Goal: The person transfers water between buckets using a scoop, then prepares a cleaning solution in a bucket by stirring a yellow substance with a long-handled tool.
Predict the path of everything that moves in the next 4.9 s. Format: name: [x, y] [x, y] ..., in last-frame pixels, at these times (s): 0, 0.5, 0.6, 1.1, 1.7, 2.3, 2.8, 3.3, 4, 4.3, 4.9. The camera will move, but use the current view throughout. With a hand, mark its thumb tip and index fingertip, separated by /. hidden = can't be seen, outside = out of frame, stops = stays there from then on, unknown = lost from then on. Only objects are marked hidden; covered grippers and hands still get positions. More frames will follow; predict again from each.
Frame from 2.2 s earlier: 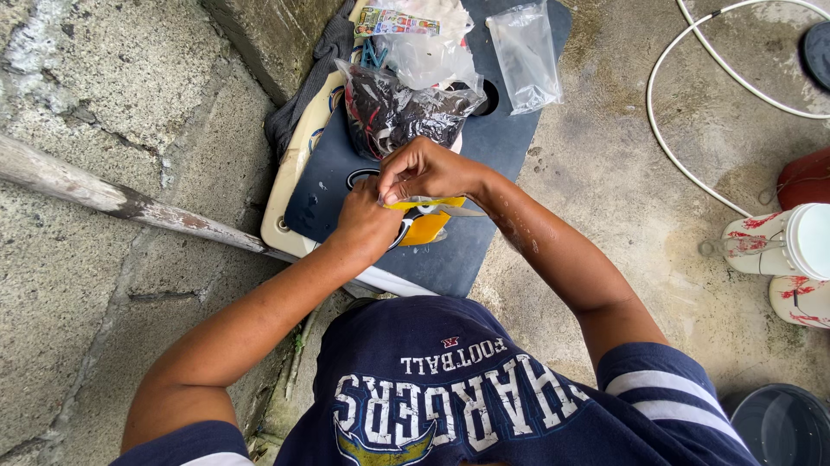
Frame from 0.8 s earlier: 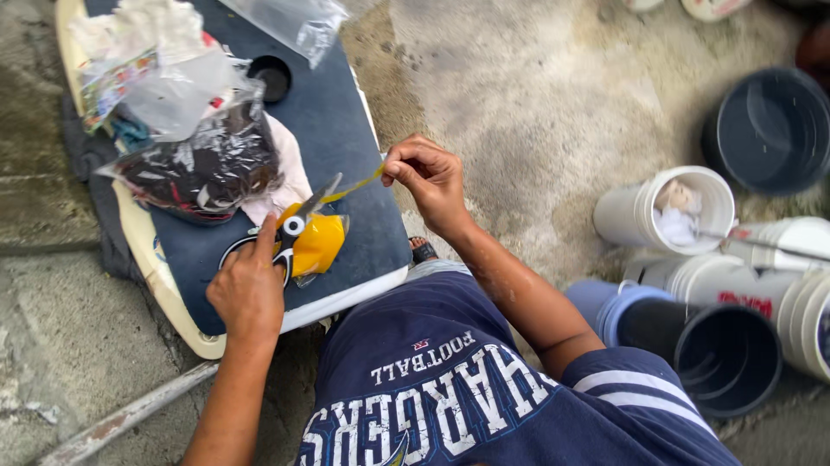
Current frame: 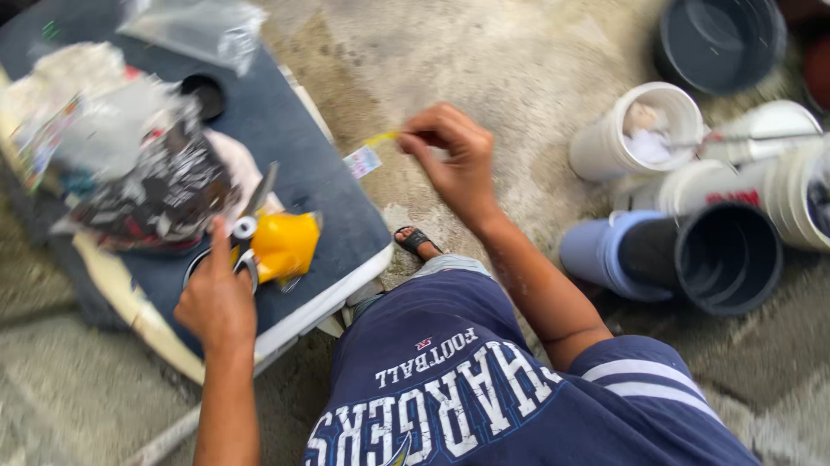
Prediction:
yellow plastic pouch: [283, 245] [211, 281] [223, 253] [287, 260] [292, 281] [293, 291] [340, 295] [556, 342] [608, 352] [605, 347] [628, 345]
black and white scissors: [244, 229] [156, 270] [169, 236] [235, 257] [223, 289] [232, 292] [232, 292] hidden hidden hidden hidden
thin yellow plastic strip: [381, 137] [738, 227] [745, 240] hidden hidden hidden hidden hidden [661, 325] stops
left hand: [246, 273]/[219, 221] [198, 291]/[163, 259] [197, 279]/[161, 246] [255, 287]/[210, 251] [233, 316]/[209, 301] [314, 309]/[264, 282] [342, 313]/[323, 269] [542, 364]/[549, 328] [614, 342]/[597, 343] [616, 342]/[601, 342] [642, 336]/[615, 320]
right hand: [410, 141]/[413, 137] [715, 226]/[770, 219] [661, 219]/[718, 202] [316, 282]/[281, 220] [321, 299]/[279, 256] [315, 308]/[279, 266] [356, 296]/[348, 257] [537, 364]/[559, 338] [621, 359]/[604, 349] [605, 361]/[596, 352] [625, 360]/[616, 353]

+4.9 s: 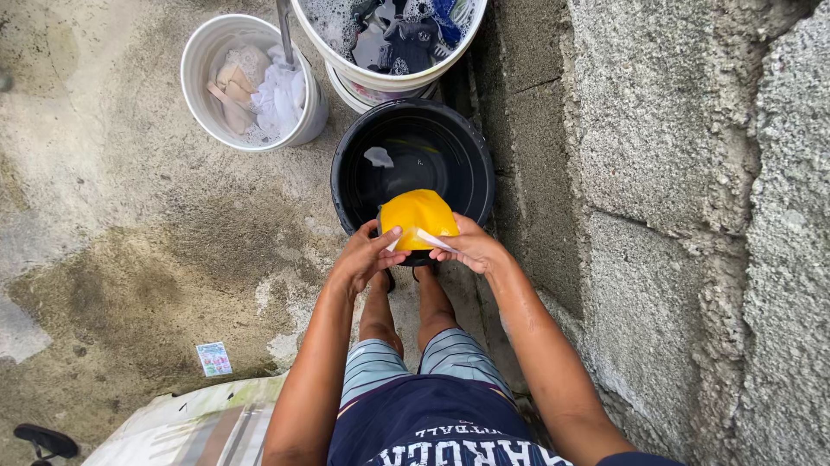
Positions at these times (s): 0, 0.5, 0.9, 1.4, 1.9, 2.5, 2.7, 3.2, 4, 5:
yellow plastic pouch: [418, 219] [430, 217] [407, 205] [411, 209] [406, 213] [413, 227] [409, 220] [398, 219] [397, 204] [381, 218]
left hand: [398, 228]/[384, 218] [405, 228]/[404, 223] [412, 234]/[415, 225] [388, 211]/[383, 203] [423, 231]/[418, 229] [400, 253]/[392, 233] [401, 229]/[417, 229] [397, 220]/[401, 220] [375, 211]/[370, 197] [358, 226]/[346, 215]
right hand: [434, 233]/[430, 222] [440, 229]/[435, 220] [438, 243]/[436, 216] [427, 208]/[426, 206] [437, 208]/[428, 217] [424, 224]/[428, 225] [416, 231]/[424, 234] [444, 246]/[440, 242] [438, 213]/[428, 206] [400, 241]/[392, 229]

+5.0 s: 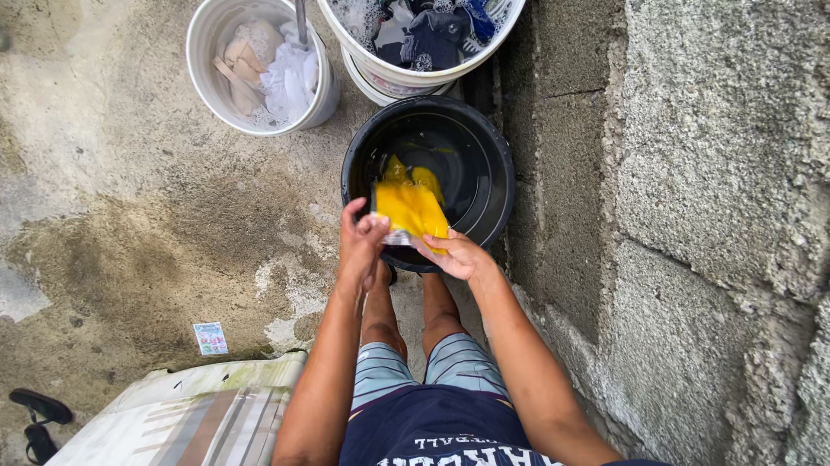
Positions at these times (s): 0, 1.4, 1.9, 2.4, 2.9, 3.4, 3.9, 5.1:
yellow plastic pouch: [410, 212] [417, 228] [417, 210] [413, 224] [417, 224] [415, 180] [429, 196] [431, 198]
left hand: [387, 221]/[374, 208] [433, 199]/[404, 194] [422, 202]/[405, 209] [410, 184]/[403, 190] [416, 186]/[405, 181] [418, 192]/[411, 170] [432, 212]/[421, 184] [399, 187]/[399, 181]
right hand: [427, 237]/[419, 223] [418, 222]/[417, 198] [410, 233]/[415, 221] [413, 233]/[411, 224] [428, 230]/[434, 218] [430, 175]/[426, 183] [430, 209]/[433, 195] [462, 208]/[461, 199]

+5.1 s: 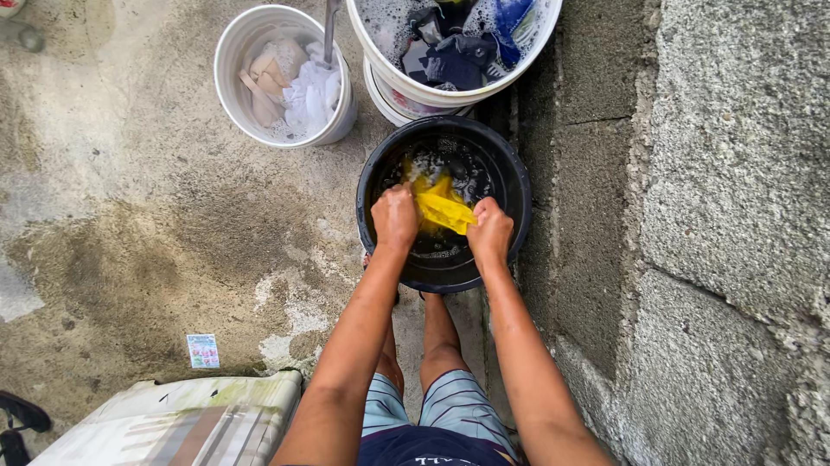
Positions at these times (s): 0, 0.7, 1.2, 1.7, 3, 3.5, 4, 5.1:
yellow plastic pouch: [444, 211] [438, 212] [438, 216] [439, 227] [444, 209] [422, 195] [440, 209] [438, 206]
left hand: [412, 198]/[412, 193] [427, 200]/[428, 195] [422, 193]/[425, 192] [432, 231]/[428, 211] [424, 198]/[425, 186] [428, 210]/[426, 199] [412, 188]/[392, 178] [436, 206]/[423, 204]
right hand: [475, 223]/[474, 214] [454, 207]/[452, 200] [450, 212]/[450, 206] [458, 224]/[454, 217] [470, 207]/[470, 195] [423, 253]/[427, 225] [436, 214]/[436, 202] [423, 238]/[421, 220]

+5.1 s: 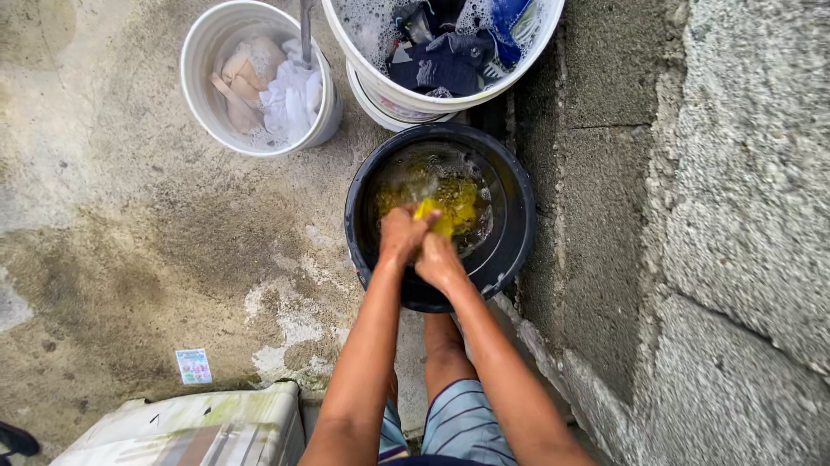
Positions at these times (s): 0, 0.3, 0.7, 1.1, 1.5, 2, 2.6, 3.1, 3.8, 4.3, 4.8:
yellow plastic pouch: [436, 216] [433, 224] [428, 218] [430, 233] [428, 218] [435, 257] [505, 233] [474, 234] [427, 216] [435, 215] [433, 172]
left hand: [434, 216]/[419, 212] [416, 215]/[413, 219] [433, 228]/[414, 214] [408, 222]/[410, 201] [431, 222]/[424, 215] [413, 228]/[409, 219] [533, 321]/[510, 286] [457, 259]/[440, 222] [339, 219]/[336, 185] [383, 233]/[394, 188] [410, 174]/[403, 164]
right hand: [421, 252]/[418, 232] [424, 253]/[435, 220] [446, 214]/[440, 206] [437, 241]/[430, 227] [452, 228]/[453, 208] [431, 288]/[427, 270] [512, 208]/[481, 198] [497, 189]/[464, 187] [463, 196]/[451, 189] [406, 216]/[411, 214] [423, 219]/[423, 192]

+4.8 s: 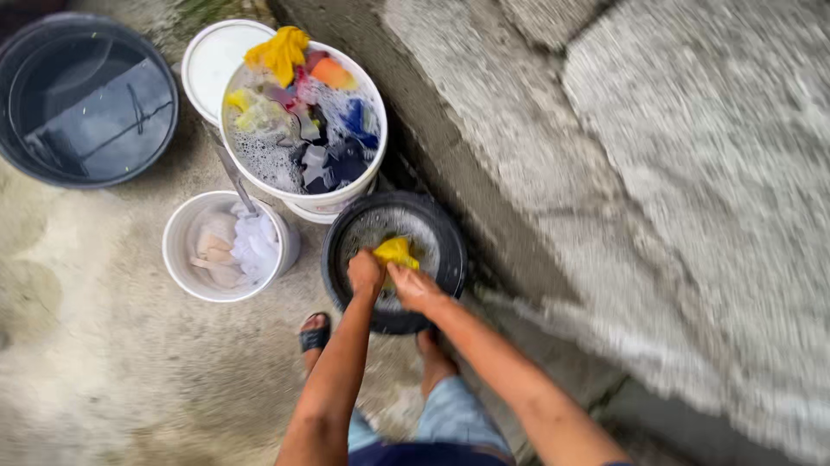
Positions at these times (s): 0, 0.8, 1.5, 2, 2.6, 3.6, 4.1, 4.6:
yellow plastic pouch: [396, 255] [413, 252] [388, 277] [368, 285] [366, 274] [373, 275] [376, 309] [387, 325]
left hand: [381, 264]/[372, 260] [405, 258]/[406, 254] [337, 289]/[327, 282] [323, 302]/[322, 303] [358, 319]/[353, 318] [363, 324]/[353, 314] [364, 329]/[359, 327] [361, 314]/[359, 319]
right hand: [404, 290]/[395, 272] [407, 249]/[401, 252] [382, 240]/[366, 252] [396, 235]/[369, 257] [380, 231]/[365, 246] [366, 266]/[368, 262] [383, 324]/[384, 321] [408, 346]/[404, 341]

